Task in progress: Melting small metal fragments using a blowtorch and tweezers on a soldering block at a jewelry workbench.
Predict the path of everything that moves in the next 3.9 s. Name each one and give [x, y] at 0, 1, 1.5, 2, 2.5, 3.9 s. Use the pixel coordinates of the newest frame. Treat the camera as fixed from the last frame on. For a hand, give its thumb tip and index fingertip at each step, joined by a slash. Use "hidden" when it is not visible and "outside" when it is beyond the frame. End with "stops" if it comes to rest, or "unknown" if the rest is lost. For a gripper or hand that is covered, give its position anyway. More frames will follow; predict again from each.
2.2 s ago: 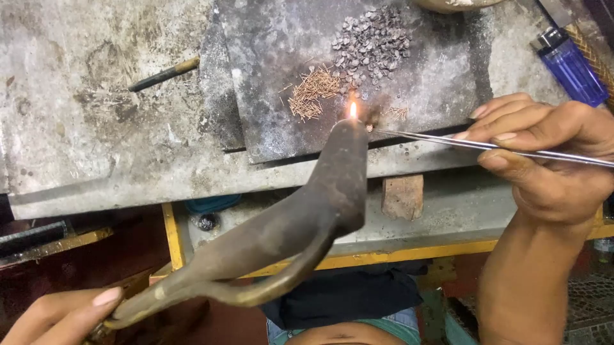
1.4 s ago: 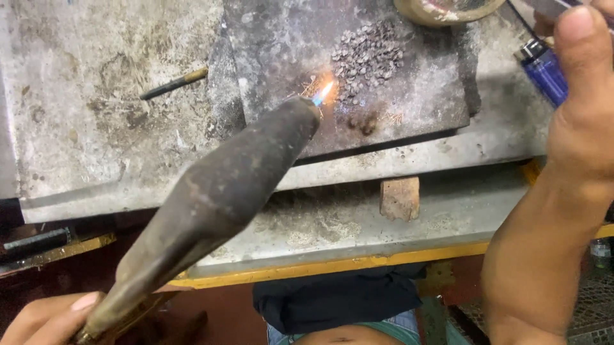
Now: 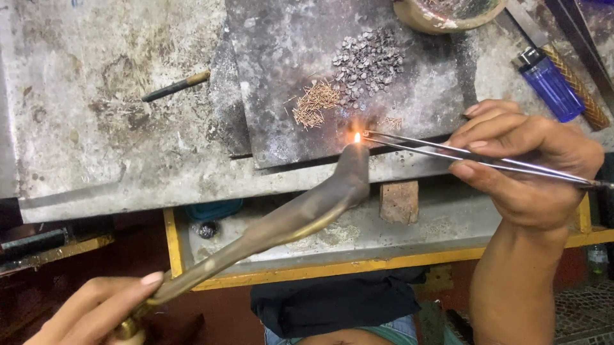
brass blowtorch: [283, 222] [311, 248] [310, 244] [281, 232] [249, 221] [249, 218]
long steel tweezers: [489, 161] [480, 157] [483, 157] [508, 129] [509, 129] [511, 133]
left hand: [149, 327]/[163, 277] [139, 332]/[165, 288] [136, 326]/[163, 284] [141, 340]/[150, 280] [126, 329]/[133, 281] [130, 330]/[133, 278]
right hand: [449, 161]/[483, 156] [464, 166]/[497, 149] [464, 166]/[494, 149] [537, 128]/[523, 144] [514, 118]/[537, 125] [516, 122]/[541, 131]

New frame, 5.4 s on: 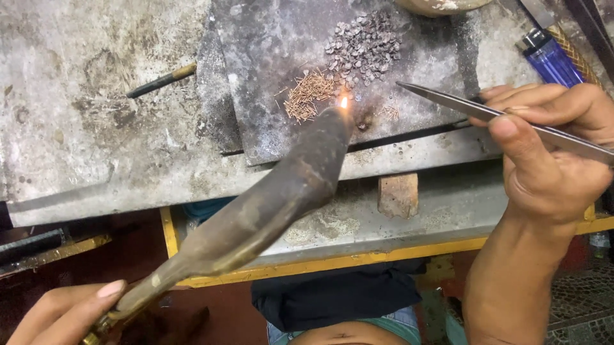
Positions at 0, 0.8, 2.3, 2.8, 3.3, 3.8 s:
brass blowtorch: [248, 217] [294, 233] [314, 226] [315, 225] [315, 218] [314, 216]
long steel tweezers: [508, 121] [498, 145] [484, 147] stops
left hand: [120, 334]/[129, 284] [148, 328]/[157, 280] [145, 332]/[161, 280] [155, 329]/[166, 275] [147, 317]/[169, 270] [151, 317]/[171, 268]
right hand: [497, 120]/[527, 120] [489, 151]/[512, 146] [478, 154]/[502, 140] [475, 158]/[498, 145] stops

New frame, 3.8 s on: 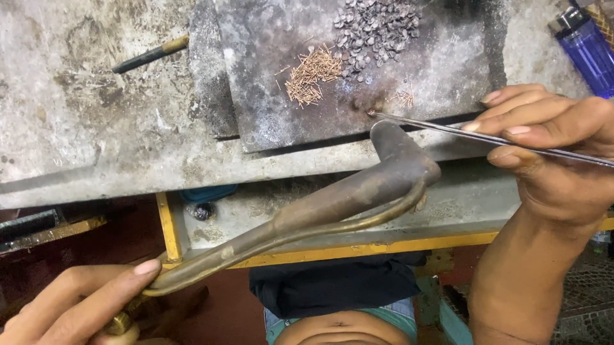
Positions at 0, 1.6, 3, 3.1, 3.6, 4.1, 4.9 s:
brass blowtorch: [315, 208] [185, 159] [256, 182] [257, 182] [202, 155] [182, 136] [173, 147]
long steel tweezers: [504, 141] hidden outside [581, 336] outside outside outside
blue lighter: [585, 50] [585, 50] [500, 190] [489, 185] [584, 48] [585, 35] [585, 35]
left hand: [138, 310]/[159, 261] [85, 303]/[92, 262] [120, 329]/[123, 281] [130, 328]/[123, 281] [110, 320]/[98, 268] [116, 308]/[95, 248] [89, 325]/[80, 269]
right hand: [493, 154]/[526, 139] outside [511, 179]/[571, 182] [495, 170]/[541, 167] [552, 49]/[594, 3] unknown

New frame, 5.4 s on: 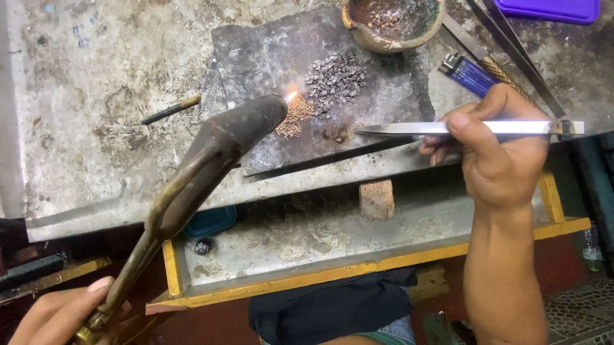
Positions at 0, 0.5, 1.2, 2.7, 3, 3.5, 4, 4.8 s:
brass blowtorch: [192, 180] [188, 180] [245, 213] [287, 215] [289, 215] [288, 213] [288, 212] [283, 213]
long steel tweezers: [470, 128] [475, 68] [458, 142] [454, 145] [453, 147] stops
left hand: [116, 328]/[111, 280] [117, 320]/[106, 277] [124, 329]/[139, 282] [175, 321]/[180, 262] [168, 316]/[181, 266] [159, 311]/[181, 265] [159, 311]/[185, 262] [161, 315]/[179, 265]
right hand: [453, 113]/[469, 126] [409, 80]/[448, 94] [441, 146]/[459, 139] [441, 160]/[449, 142] stops

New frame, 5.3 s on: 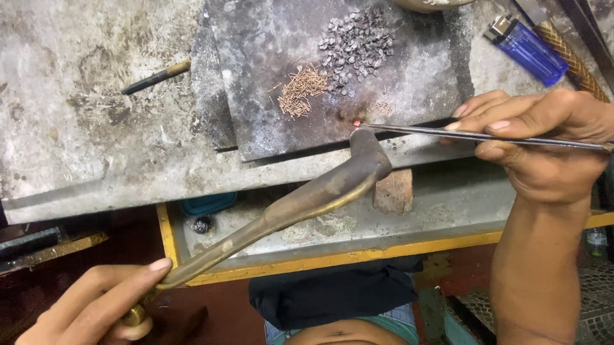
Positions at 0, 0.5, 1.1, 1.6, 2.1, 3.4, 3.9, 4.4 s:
brass blowtorch: [293, 205] [294, 197] [294, 191] [293, 193] [292, 192] [179, 172] [225, 168] [263, 187]
long steel tweezers: [489, 137] [490, 136] [492, 135] [491, 135] [490, 135] hidden hidden [527, 258]
blue lighter: [528, 50] [528, 50] [528, 50] [528, 50] [528, 50] [528, 50] [538, 74] [548, 207]
left hand: [151, 311]/[171, 265] [136, 296]/[179, 257] [134, 288]/[178, 254] [137, 291]/[179, 257] [138, 287]/[176, 254] [105, 311]/[106, 257] [113, 309]/[117, 257] [102, 333]/[140, 284]
right hand: [480, 152]/[493, 133] [480, 149]/[496, 130] [487, 148]/[500, 130] [484, 148]/[499, 131] [485, 148]/[497, 130] outside [512, 90]/[534, 42] [486, 148]/[479, 111]

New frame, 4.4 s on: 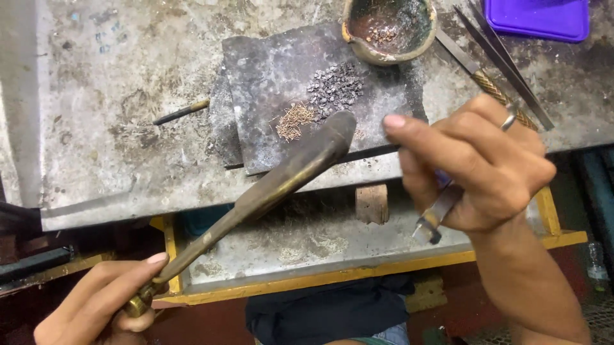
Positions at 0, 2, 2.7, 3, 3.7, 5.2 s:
brass blowtorch: [264, 192] [208, 189] [222, 194] [223, 196] [228, 201] [280, 204]
long steel tweezers: [436, 213] [492, 119] [445, 145] [450, 140] [441, 144] [435, 146]
blue lighter: [441, 176] [469, 91] stops
left hand: [132, 302]/[167, 260] [116, 321]/[122, 271] [123, 322]/[129, 268] [124, 321]/[131, 267] [128, 311]/[141, 268] [164, 290]/[188, 253]
right hand: [405, 144]/[398, 122] [525, 124]/[495, 100] [422, 144]/[436, 143] [435, 148]/[451, 138] [424, 154]/[442, 142] [419, 149]/[439, 147]

